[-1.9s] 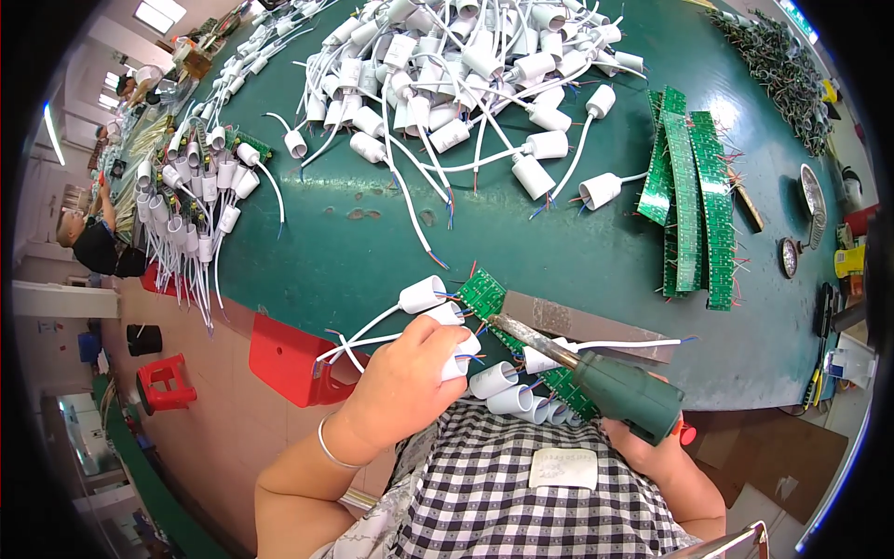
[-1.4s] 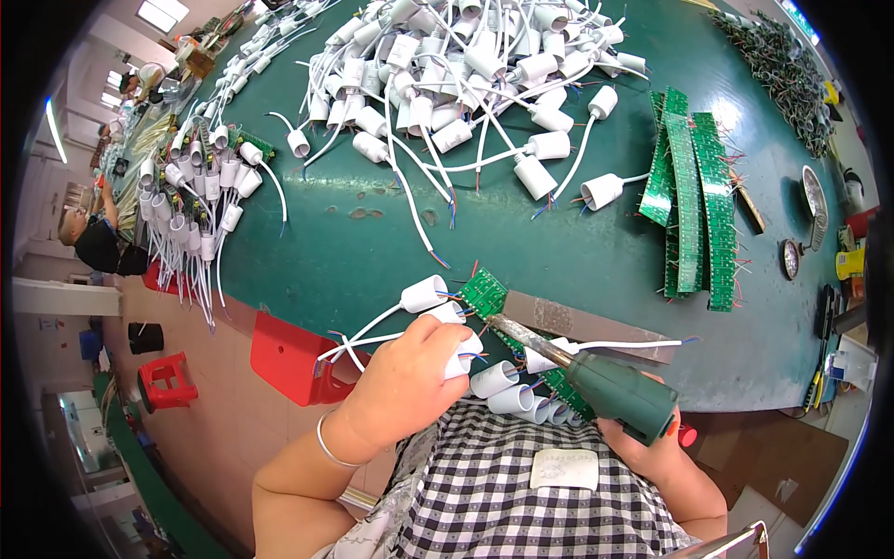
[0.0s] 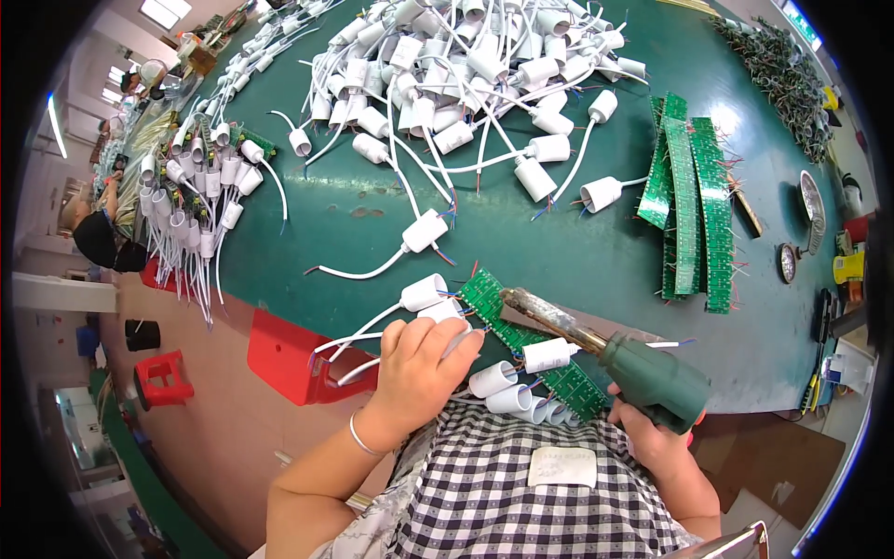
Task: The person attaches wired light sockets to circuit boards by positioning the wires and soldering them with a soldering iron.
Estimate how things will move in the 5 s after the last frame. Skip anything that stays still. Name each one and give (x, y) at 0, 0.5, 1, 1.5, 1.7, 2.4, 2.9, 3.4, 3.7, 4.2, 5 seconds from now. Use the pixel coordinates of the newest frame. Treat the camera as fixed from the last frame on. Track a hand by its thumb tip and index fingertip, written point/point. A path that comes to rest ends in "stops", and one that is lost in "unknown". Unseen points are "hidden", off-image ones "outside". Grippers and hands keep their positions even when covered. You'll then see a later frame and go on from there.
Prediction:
green soldering gun: (643, 372) (636, 379) (635, 379) (620, 387) (621, 386) (621, 385) (615, 384) (612, 384) (637, 383) (654, 370) (676, 358)
left hand: (465, 358)/(475, 341) (470, 352)/(482, 328) (468, 351)/(477, 328) (468, 357)/(481, 332) (469, 359)/(480, 328) (466, 356)/(480, 333) (467, 353)/(479, 332) (467, 353)/(479, 332) (467, 353)/(479, 332) (467, 352)/(479, 331) (271, 481)/(394, 469)
right hand: (625, 407)/(624, 367) (611, 423)/(613, 389) (620, 411)/(614, 380) (601, 426)/(602, 400) (601, 428)/(604, 399) (601, 428)/(602, 400) (598, 427)/(599, 400) (595, 425)/(599, 398) (607, 419)/(609, 392) (627, 413)/(635, 357) (648, 398)/(655, 350)

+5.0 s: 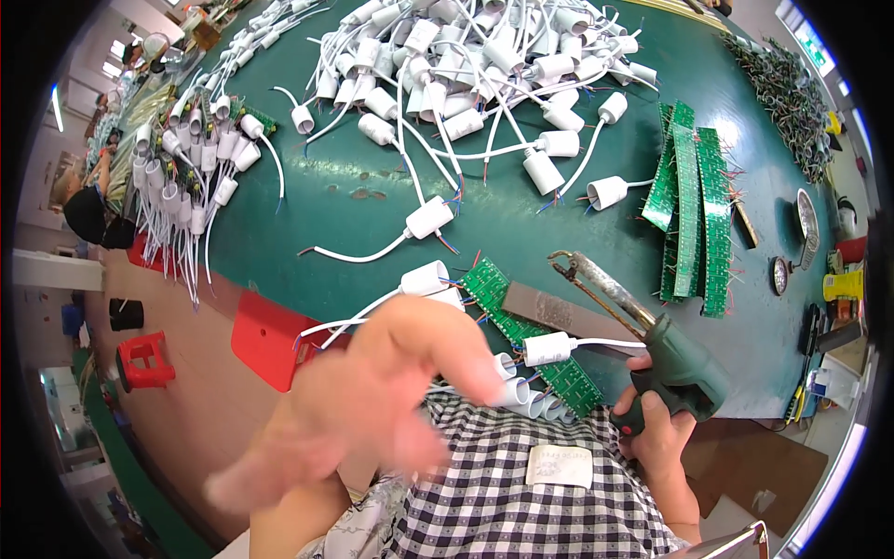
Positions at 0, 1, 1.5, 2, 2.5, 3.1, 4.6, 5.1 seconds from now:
green soldering gun: (673, 358) (680, 356) (691, 353) (666, 385) (654, 403) (652, 373) (755, 329) (716, 331)
white wired light socket: (429, 217) (429, 217) (436, 214) (462, 330) (464, 319) (467, 329) (466, 329) (473, 321)
left hand: (278, 467)/(429, 450) outside (452, 224)/(447, 186) (476, 359)/(480, 341) (478, 337)/(488, 327) (478, 346)/(488, 334) (481, 344)/(483, 337) (483, 340)/(489, 329)
right hand: (644, 396)/(652, 350) (651, 393)/(661, 345) (656, 389)/(670, 343) (637, 417)/(642, 368) (621, 431)/(622, 408) (642, 409)/(636, 371) (736, 371)/(740, 324) unknown

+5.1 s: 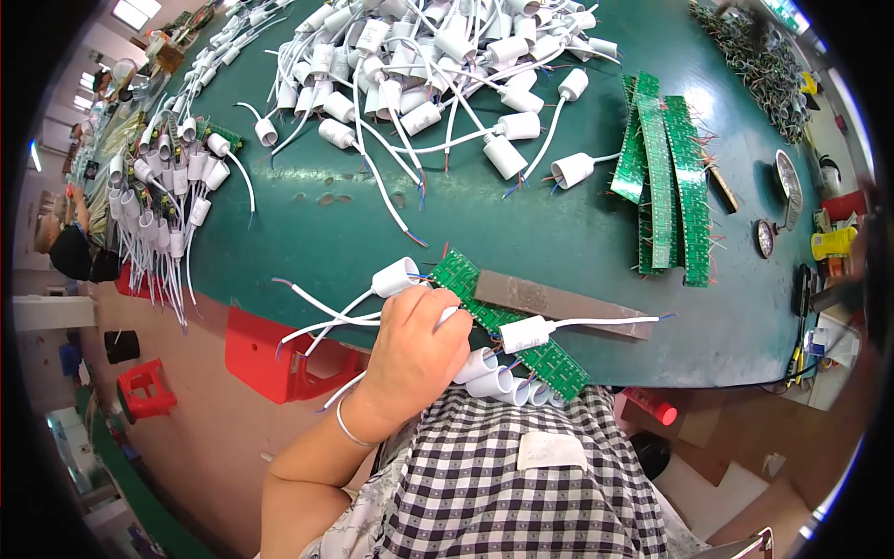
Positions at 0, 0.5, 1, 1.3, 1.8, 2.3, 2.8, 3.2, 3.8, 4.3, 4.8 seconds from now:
green soldering gun: (698, 299) (655, 304) (628, 314) (621, 313) (618, 312) (621, 312) (671, 303) (674, 280) (690, 251) (737, 275) (750, 316)
green circuit board with attached sockets: (506, 323) (506, 323) (506, 323) (506, 323) (506, 323) (506, 323) (506, 323) (506, 323) (502, 311) (368, 358) (217, 233)
flat brown metal bar: (563, 305) (563, 305) (563, 305) (563, 305) (563, 305) (563, 305) (563, 305) (561, 295) (567, 251) (574, 227) (574, 227)

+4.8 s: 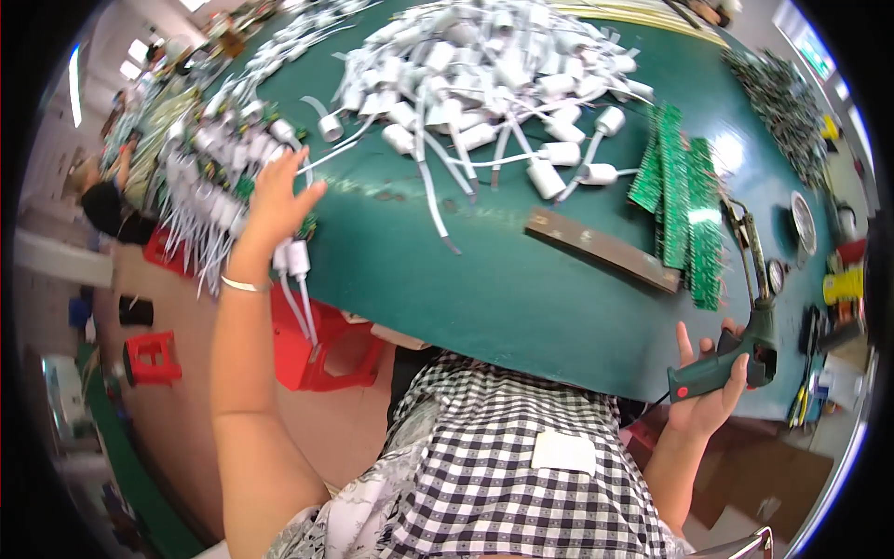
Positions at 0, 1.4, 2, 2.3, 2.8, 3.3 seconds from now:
green soldering gun: (754, 340) (765, 361) (756, 338) (758, 329) (728, 313) (657, 285)
flat brown metal bar: (602, 250) (610, 253) (599, 305) (586, 307) stops
white wired light socket: hidden hidden hidden (400, 141) (396, 109) (467, 248)
left hand: (317, 184)/(304, 146) (543, 250)/(568, 214) (554, 328)/(560, 291) (414, 143)/(397, 160) (405, 133)/(402, 100) (481, 248)/(480, 240)
right hand: (746, 355)/(740, 322) (754, 382)/(752, 353) (747, 359)/(743, 329) (745, 351)/(741, 321) (712, 342)/(706, 307) (641, 327)/(633, 290)

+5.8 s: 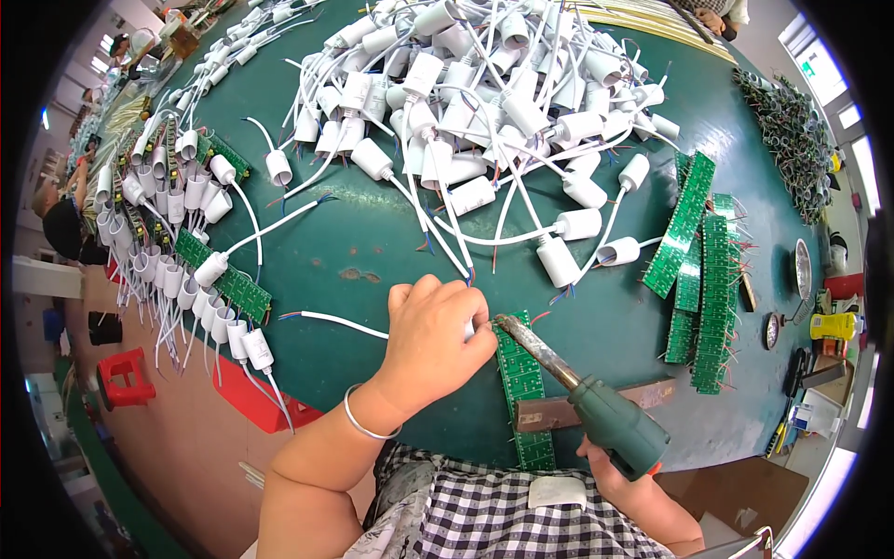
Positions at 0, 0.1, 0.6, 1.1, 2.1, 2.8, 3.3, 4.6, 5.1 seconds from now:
green soldering gun: (609, 419) (609, 420) (659, 412) (679, 414) (689, 402) (629, 429) (617, 433) hidden (615, 429)
white wired light socket: (465, 328) (465, 328) (463, 325) (455, 316) hidden (454, 311) stops
white wired light socket: hidden hidden hidden hidden (549, 273) (461, 352) stops
left hand: (480, 330)/(473, 331) (480, 329)/(472, 329) (479, 327)/(471, 328) (476, 321)/(466, 318) (531, 302)/(567, 288) (474, 345)/(475, 345) (479, 343)/(474, 344) (472, 349)/(485, 345) (477, 348)/(491, 342)
right hand: (578, 453)/(578, 430) (576, 454)/(575, 431) (619, 449)/(623, 399) (646, 448)/(661, 399) (659, 436)/(669, 391) (603, 464)/(612, 420) (584, 463)/(583, 444) unknown

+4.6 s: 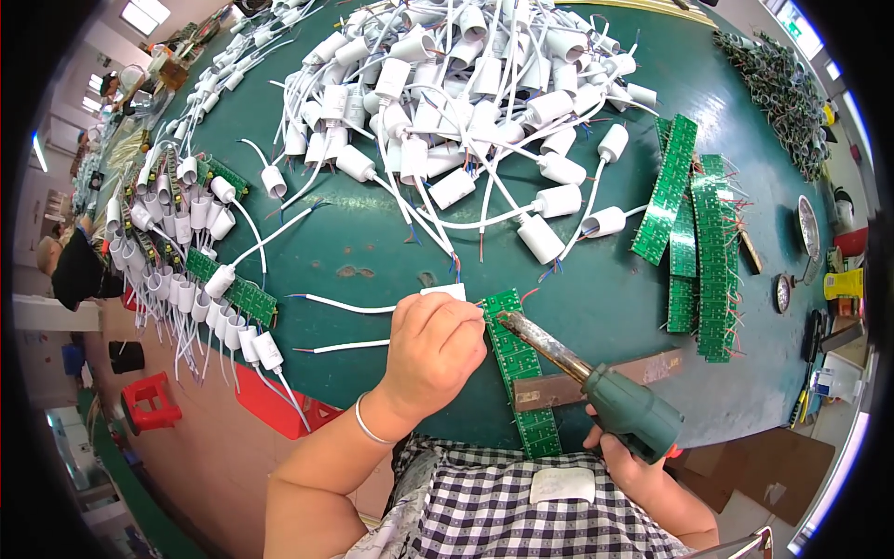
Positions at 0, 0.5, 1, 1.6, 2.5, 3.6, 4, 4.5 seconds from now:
green soldering gun: hidden (621, 405) (616, 404) (619, 408) (615, 407) (708, 392) (723, 408) (676, 399)
white wired light socket: (541, 239) (541, 239) (541, 239) (541, 239) (541, 239) (541, 239) (543, 244) (460, 365)
left hand: (469, 334)/(478, 328) (473, 332)/(483, 324) (473, 335)/(483, 327) (473, 334)/(483, 326) (472, 335)/(482, 325) (463, 329)/(477, 323) (535, 247)/(563, 233) (476, 376)/(480, 366)

